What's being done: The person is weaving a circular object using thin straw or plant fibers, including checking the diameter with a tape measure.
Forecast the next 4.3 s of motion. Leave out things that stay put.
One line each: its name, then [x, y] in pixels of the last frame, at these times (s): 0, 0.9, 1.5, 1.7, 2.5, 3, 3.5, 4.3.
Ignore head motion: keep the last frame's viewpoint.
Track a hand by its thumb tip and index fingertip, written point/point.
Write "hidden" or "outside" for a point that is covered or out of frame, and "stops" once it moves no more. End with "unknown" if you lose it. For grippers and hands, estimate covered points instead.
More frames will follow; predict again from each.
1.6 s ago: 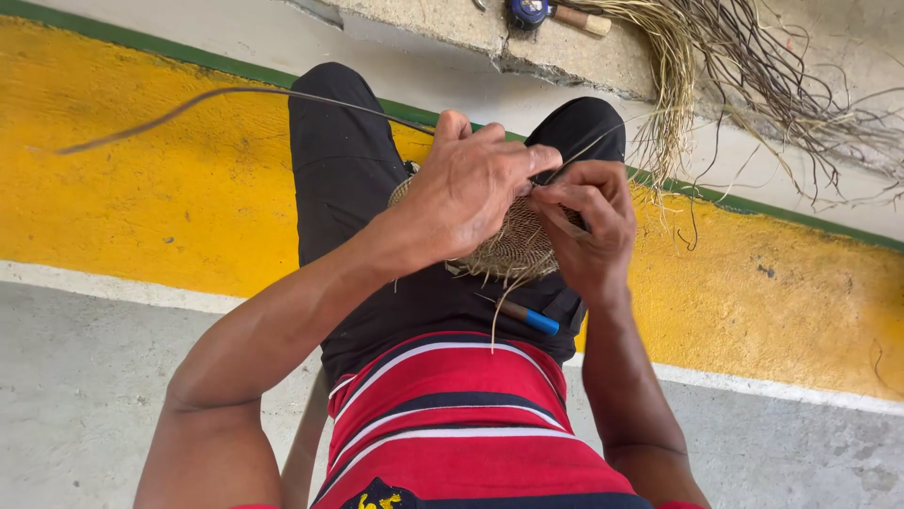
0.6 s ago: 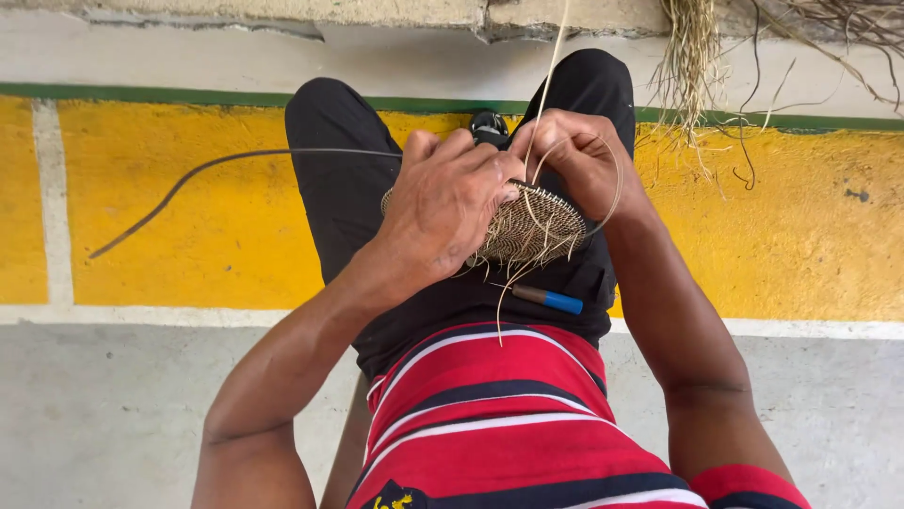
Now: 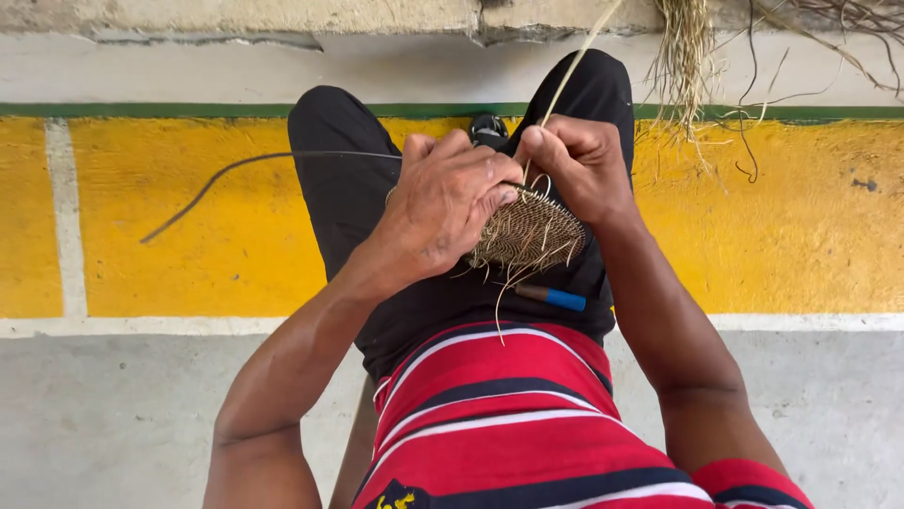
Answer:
round woven fiber basket: [508, 230] [494, 220] [472, 224] [473, 228] [499, 251] [510, 249] [512, 243] [490, 228]
pale straw weaving strand: [559, 91] [551, 115] [539, 119] [552, 120] [523, 261] [510, 126] [530, 114] [491, 86]
left hand: [513, 200]/[518, 190] [495, 179]/[513, 162] [488, 180]/[508, 159] [488, 185]/[511, 164] [486, 234]/[526, 190] [501, 228]/[506, 210] [502, 219]/[508, 202] [501, 169]/[498, 164]
right hand: [532, 133]/[525, 163] outside [509, 196]/[519, 193] [508, 190]/[516, 189] [520, 180]/[513, 177] [514, 139]/[520, 170] [505, 143]/[510, 174] [526, 178]/[517, 173]

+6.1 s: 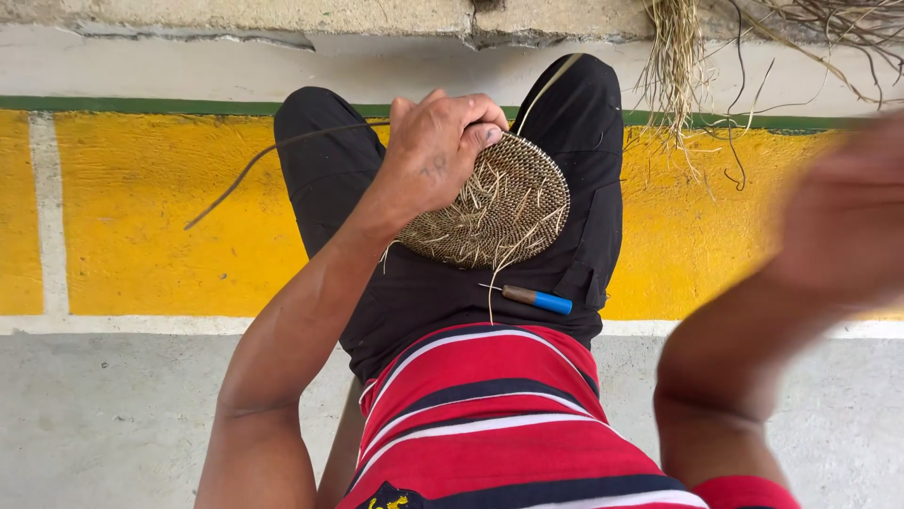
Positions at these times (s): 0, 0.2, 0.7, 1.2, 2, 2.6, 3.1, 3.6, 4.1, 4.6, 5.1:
round woven fiber basket: [487, 201] [492, 198] [484, 203] [496, 221] [506, 213] [510, 216] [518, 214] [496, 205] [490, 211] [483, 215] [500, 226]
pale straw weaving strand: [544, 88] [534, 57] [560, 61] [583, 246] [529, 156] [524, 136] [502, 106] [572, 98] [550, 58] [564, 90] [540, 169]
left hand: [502, 127]/[505, 130] [503, 135]/[505, 135] [501, 149]/[503, 146] [503, 198]/[502, 184] [511, 183]/[517, 168] [513, 185]/[520, 173] [519, 177]/[520, 171] [500, 151]/[518, 139] [504, 152]/[520, 141] [498, 158]/[523, 128] [508, 193]/[506, 181]
right hand: outside [563, 169]/[582, 130] [519, 170]/[536, 163] [527, 153]/[516, 157] [530, 137]/[507, 152] [540, 139]/[515, 164] outside/[510, 24] outside [550, 165]/[565, 150] [512, 175]/[515, 162] [528, 159]/[526, 164]

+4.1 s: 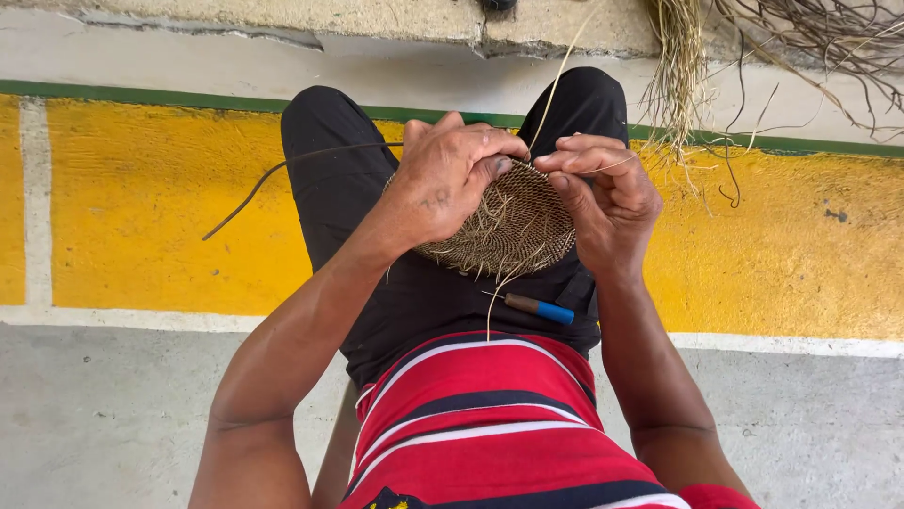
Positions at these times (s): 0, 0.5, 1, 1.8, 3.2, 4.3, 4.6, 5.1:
round woven fiber basket: [494, 221] [488, 224] [506, 237] [506, 225] [488, 222] [497, 242] stops
pale straw weaving strand: [561, 73] [572, 105] [545, 181] [545, 70] [558, 82] [534, 193] [535, 138] [539, 124]
left hand: [511, 163]/[527, 152] [504, 169]/[530, 140] [515, 204]/[513, 192] [514, 187]/[518, 178] [505, 163]/[525, 147] [504, 205]/[521, 158] [501, 207]/[506, 195] [506, 194]/[508, 185]
right hand: [556, 177]/[572, 163] [517, 185]/[522, 173] [533, 171]/[531, 175] [561, 69]/[541, 110] [547, 176]/[557, 162] [532, 176]/[520, 172] [541, 130]/[527, 147] [563, 89]/[554, 124]

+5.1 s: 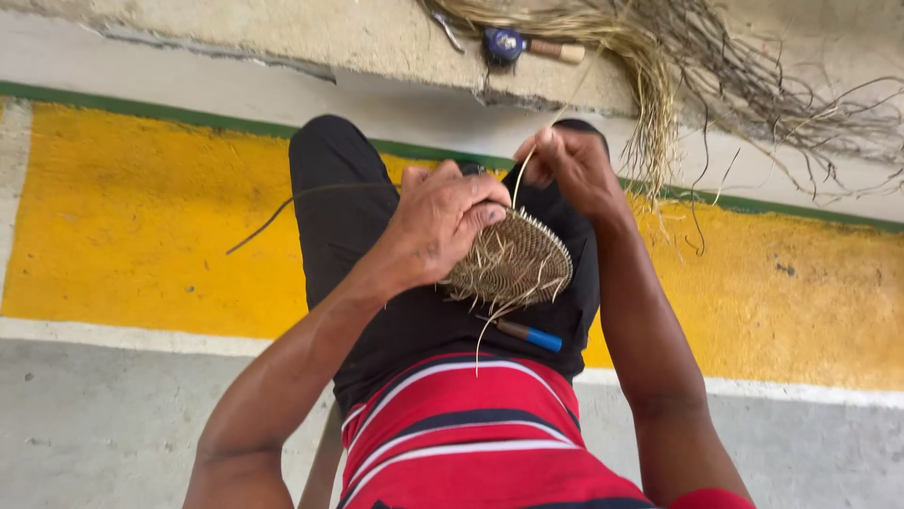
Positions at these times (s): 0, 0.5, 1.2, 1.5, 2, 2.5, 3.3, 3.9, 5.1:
round woven fiber basket: [497, 254] [498, 249] [487, 246] [486, 248] [477, 249] [472, 258] [498, 263] [496, 266] [505, 262]
pale straw weaving strand: [528, 156] [502, 106] [546, 103] [554, 128] [566, 150] [571, 171] [546, 219] [528, 224] [526, 120]
left hand: [504, 214]/[505, 206] [507, 207]/[510, 204] [499, 186]/[514, 181] [495, 195]/[521, 176] [507, 209]/[525, 188] [507, 228]/[526, 203] [513, 241]/[516, 227] [512, 236]/[516, 222] [512, 218]/[520, 218]
right hand: [553, 126]/[542, 156] [520, 110]/[535, 150] [540, 184]/[559, 151] [520, 204]/[531, 198] [521, 217]/[534, 213] [519, 242]/[536, 238] [533, 207]/[532, 211] [530, 198]/[528, 198] [530, 126]/[542, 164]

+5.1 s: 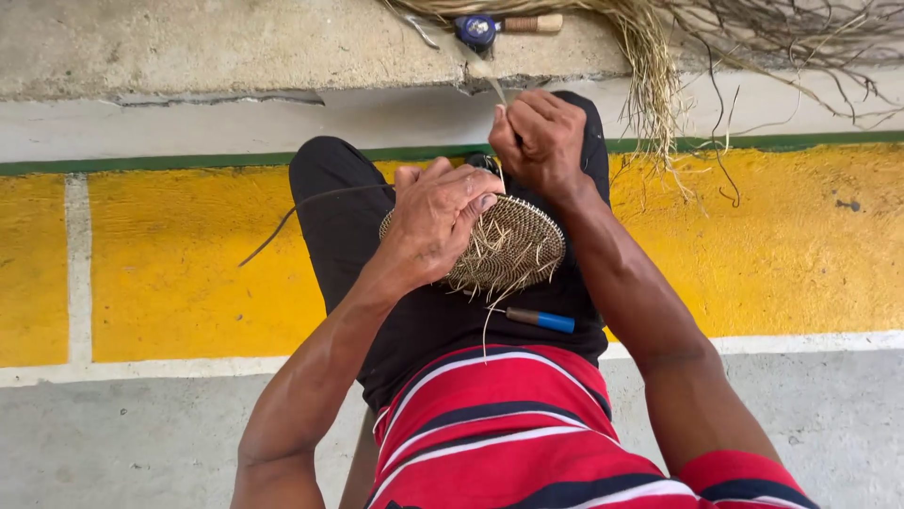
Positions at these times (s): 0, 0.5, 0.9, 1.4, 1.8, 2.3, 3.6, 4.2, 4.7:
round woven fiber basket: [492, 243] [485, 239] [481, 241] [477, 241] [473, 244] [477, 252] [485, 244] [473, 246] [474, 254]
pale straw weaving strand: [497, 99] [519, 129] [509, 105] [521, 116] [526, 121] [563, 256] hidden [512, 118] [566, 205]
left hand: [490, 198]/[499, 197] [481, 186]/[497, 175] [477, 191]/[498, 176] [473, 192]/[497, 173] [474, 193]/[499, 167] [480, 220]/[501, 174] [476, 196]/[487, 183] [469, 201]/[487, 173] [472, 207]/[490, 167]
right hand: [503, 104]/[523, 139] [868, 23]/[792, 22] [533, 189]/[567, 145] [524, 189]/[530, 178] [503, 189]/[508, 190] [500, 203]/[492, 197] unknown

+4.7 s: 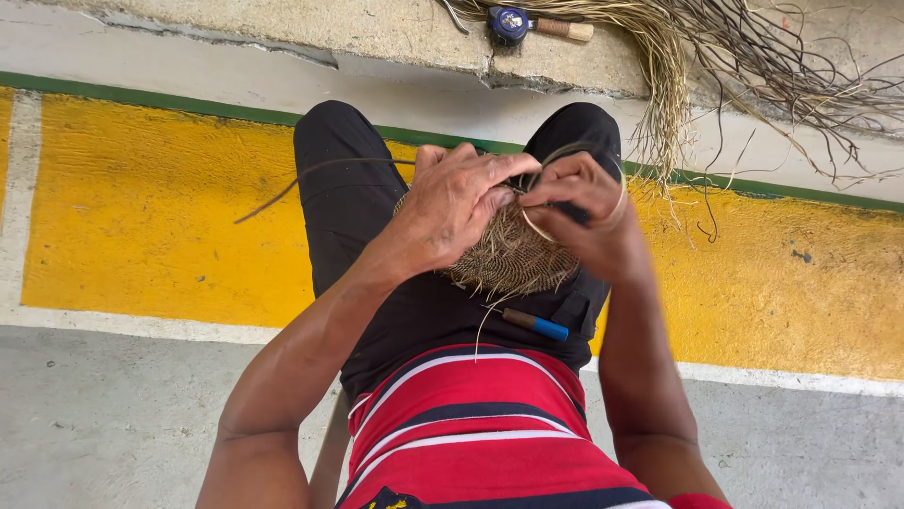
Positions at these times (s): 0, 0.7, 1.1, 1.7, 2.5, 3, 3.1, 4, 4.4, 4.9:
round woven fiber basket: [501, 246] [518, 250] [524, 252] [518, 243] [503, 245] [497, 250] [501, 255] [520, 252] [516, 245] [512, 248]
pale straw weaving strand: [600, 212] [537, 133] [522, 164] [572, 138] [573, 134] [598, 277] [598, 282] [543, 191] [601, 135] [570, 144]
left hand: [507, 198]/[536, 160] [519, 220]/[546, 191] [519, 221]/[520, 206] [509, 202]/[520, 189] [513, 202]/[532, 173] [517, 227]/[552, 191] [519, 230]/[548, 179] [537, 217]/[537, 201] [533, 212]/[532, 201] [526, 200]/[533, 193]
right hand: [536, 203]/[538, 188] [560, 141]/[538, 150] [524, 120]/[526, 154] [878, 46]/[796, 16] [535, 197]/[543, 192] [546, 189]/[536, 183] [541, 207]/[527, 201] [543, 141]/[533, 162] [548, 152]/[536, 172] [629, 74]/[608, 87]

